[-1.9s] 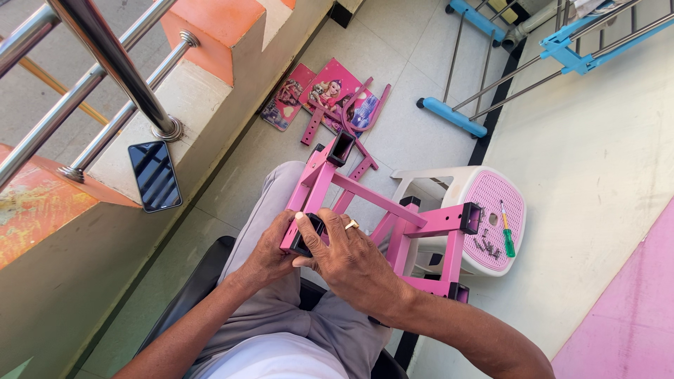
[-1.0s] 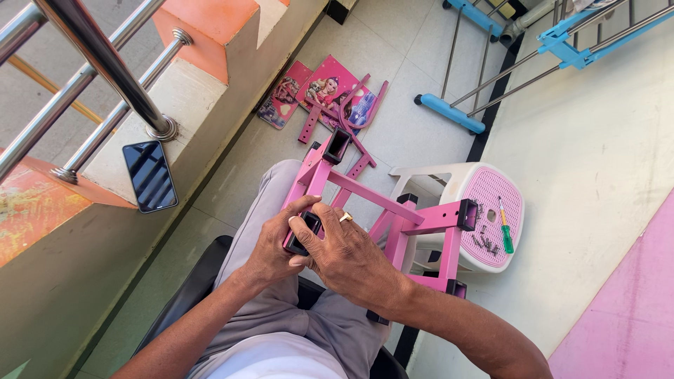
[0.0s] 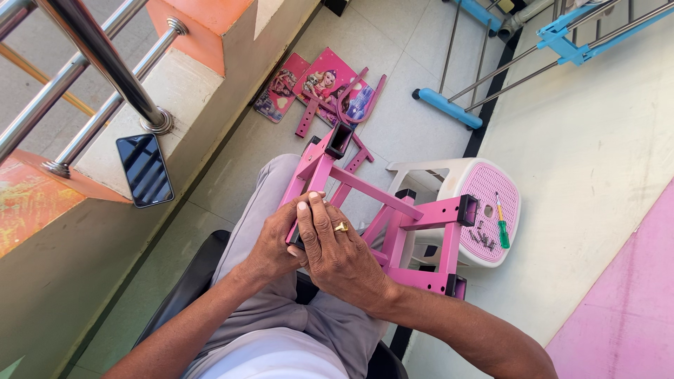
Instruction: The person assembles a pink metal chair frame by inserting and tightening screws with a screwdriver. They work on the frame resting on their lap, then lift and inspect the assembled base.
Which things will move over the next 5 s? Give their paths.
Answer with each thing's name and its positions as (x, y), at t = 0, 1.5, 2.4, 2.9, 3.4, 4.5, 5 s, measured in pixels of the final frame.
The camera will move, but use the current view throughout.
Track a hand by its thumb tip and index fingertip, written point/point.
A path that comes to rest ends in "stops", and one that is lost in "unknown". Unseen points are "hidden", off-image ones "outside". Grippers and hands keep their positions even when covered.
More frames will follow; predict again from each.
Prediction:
black plastic end cap: (298, 235) (305, 227) (309, 226) (295, 228) (282, 229) (312, 213) (303, 220)
left hand: (328, 244)/(319, 196) (323, 249)/(313, 185) (310, 240)/(305, 179) (325, 238)/(309, 185) (299, 250)/(271, 209) (397, 298)/(411, 256) (397, 297)/(412, 257)
right hand: (290, 248)/(303, 203) (294, 252)/(304, 217) (386, 232)/(348, 182) (227, 224)/(217, 158) (452, 308)/(478, 276) (441, 302)/(460, 264) (445, 301)/(462, 265)

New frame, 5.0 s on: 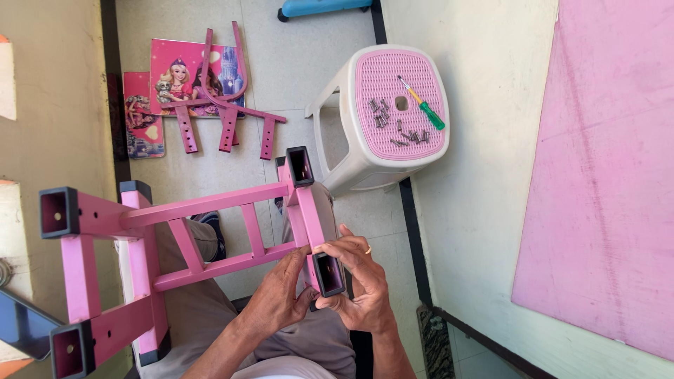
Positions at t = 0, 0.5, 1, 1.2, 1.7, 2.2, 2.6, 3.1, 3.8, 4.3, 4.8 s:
pink metal chair frame: (202, 242) (213, 239) (224, 238) (218, 243) (220, 240) (220, 234) (221, 234) (224, 235) (200, 248) (194, 250) (205, 249)
black plastic end cap: (72, 351) (92, 336) (131, 314) (132, 316) (140, 324) (149, 318) (147, 320) (155, 316) (106, 345) (105, 340) (118, 335)
left hand: (314, 295)/(308, 246) (316, 290)/(311, 245) (322, 290)/(314, 246) (311, 310)/(293, 261) (35, 325)/(4, 343) (50, 291)/outside (50, 286)/outside (73, 351)/(89, 294) (124, 346)/(106, 298) (104, 343)/(113, 296) (115, 315)/(140, 305)
right hand: (316, 308)/(328, 247) (341, 300)/(367, 235) (299, 279)/(330, 222) (313, 269)/(343, 232) (314, 261)/(333, 236) (315, 259)/(334, 233) (314, 260)/(332, 235) (318, 261)/(337, 232) (328, 267)/(344, 243) (353, 298)/(339, 240) (355, 268)/(342, 244)

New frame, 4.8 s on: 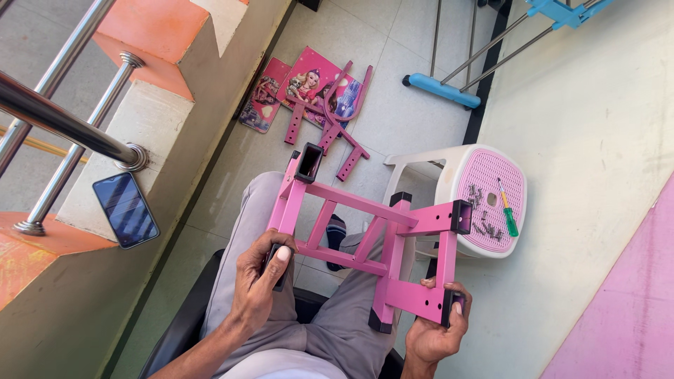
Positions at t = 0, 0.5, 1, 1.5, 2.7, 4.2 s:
black plastic end cap: (277, 265) (280, 259) (277, 264) (277, 262) (278, 266) (326, 253)
left hand: (287, 249)/(296, 251) (313, 287)/(296, 238) (308, 260)/(301, 245) (296, 300)/(291, 238) (292, 309)/(296, 245) (294, 295)/(290, 244)
right hand: (458, 306)/(448, 282) (436, 291)/(447, 274) (432, 285)/(451, 275) (342, 283)/(359, 263) (317, 254)/(325, 242) (333, 279)/(330, 230)

